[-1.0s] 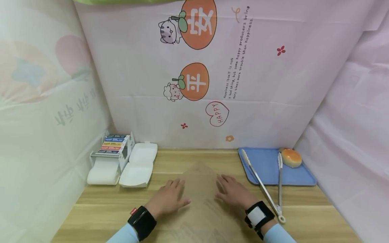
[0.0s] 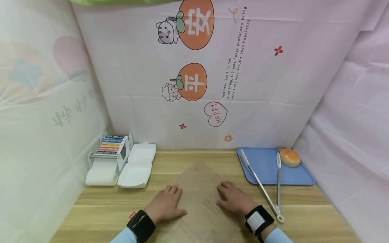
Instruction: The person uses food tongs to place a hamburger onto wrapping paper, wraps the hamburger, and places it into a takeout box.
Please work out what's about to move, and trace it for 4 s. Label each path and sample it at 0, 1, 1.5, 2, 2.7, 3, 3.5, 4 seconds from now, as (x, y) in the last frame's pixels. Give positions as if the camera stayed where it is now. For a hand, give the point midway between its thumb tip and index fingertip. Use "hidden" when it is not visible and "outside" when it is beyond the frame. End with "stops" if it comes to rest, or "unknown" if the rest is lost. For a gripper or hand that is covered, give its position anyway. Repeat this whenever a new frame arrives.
brown wrapping paper: (199, 205) (197, 205) (194, 204) (192, 203) stops
right hand: (220, 194) (220, 202) (218, 210) (214, 216) (214, 215) (226, 196) (252, 185) (251, 181)

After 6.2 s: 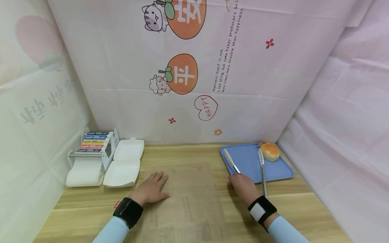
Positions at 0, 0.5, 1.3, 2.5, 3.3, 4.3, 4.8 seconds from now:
metal food tongs with white tips: (254, 179) (254, 179) (255, 182) (256, 181) (279, 170) (284, 171) (284, 171)
right hand: (238, 184) (241, 186) (265, 187) (264, 191) (285, 181) (292, 181) (292, 181)

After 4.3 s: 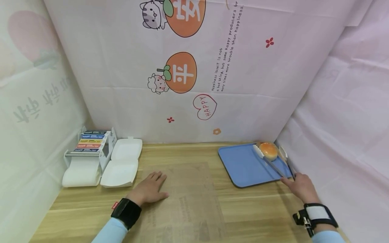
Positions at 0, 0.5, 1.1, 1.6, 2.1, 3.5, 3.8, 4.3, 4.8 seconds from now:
metal food tongs with white tips: (283, 171) (284, 171) (284, 171) (283, 171) (284, 171) (274, 166) (260, 172) (242, 182) (231, 188)
hamburger: (268, 151) (268, 151) (268, 151) (268, 150) (269, 151) (253, 145) (237, 150) (218, 160) (207, 166)
right hand: (291, 180) (290, 181) (291, 181) (291, 180) (292, 181) (280, 177) (269, 180) (254, 190) (244, 197)

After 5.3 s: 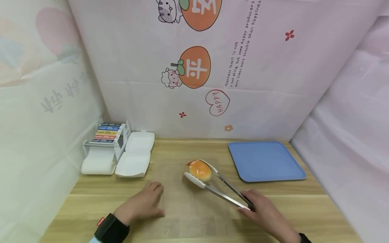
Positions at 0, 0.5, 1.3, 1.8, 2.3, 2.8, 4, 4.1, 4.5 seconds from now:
metal food tongs with white tips: (226, 191) (216, 197) (215, 199) (213, 200) (228, 182) (266, 168) (293, 171) stops
hamburger: (200, 171) (189, 180) (188, 184) stops
right hand: (242, 202) (233, 207) (230, 211) (230, 212) (243, 193) (278, 177) (304, 178) stops

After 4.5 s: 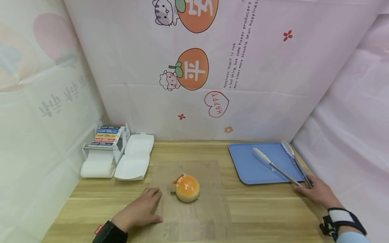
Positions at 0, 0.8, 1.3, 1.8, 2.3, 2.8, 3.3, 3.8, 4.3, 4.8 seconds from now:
brown wrapping paper: (187, 196) (187, 196) (187, 196) (187, 196) (187, 196) (188, 195) (189, 194) (191, 193) (193, 191) (193, 191)
left hand: (167, 206) (167, 205) (167, 205) (167, 205) (170, 210) (170, 206) (170, 197) (173, 189) (176, 184) (181, 168)
right hand: (305, 180) (282, 170) (233, 172) (206, 175) (205, 175) (208, 178) (212, 185) (217, 192) (220, 193) (220, 195)

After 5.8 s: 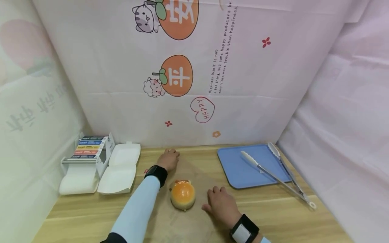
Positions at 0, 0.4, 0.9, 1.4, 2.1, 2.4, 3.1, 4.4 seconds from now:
brown wrapping paper: (182, 199) (182, 199) (182, 199) (182, 199) (181, 200) (181, 200) (182, 205) (182, 208)
left hand: (182, 157) (183, 158) (184, 158) (183, 158) (186, 161) (184, 167) (185, 194) (186, 204)

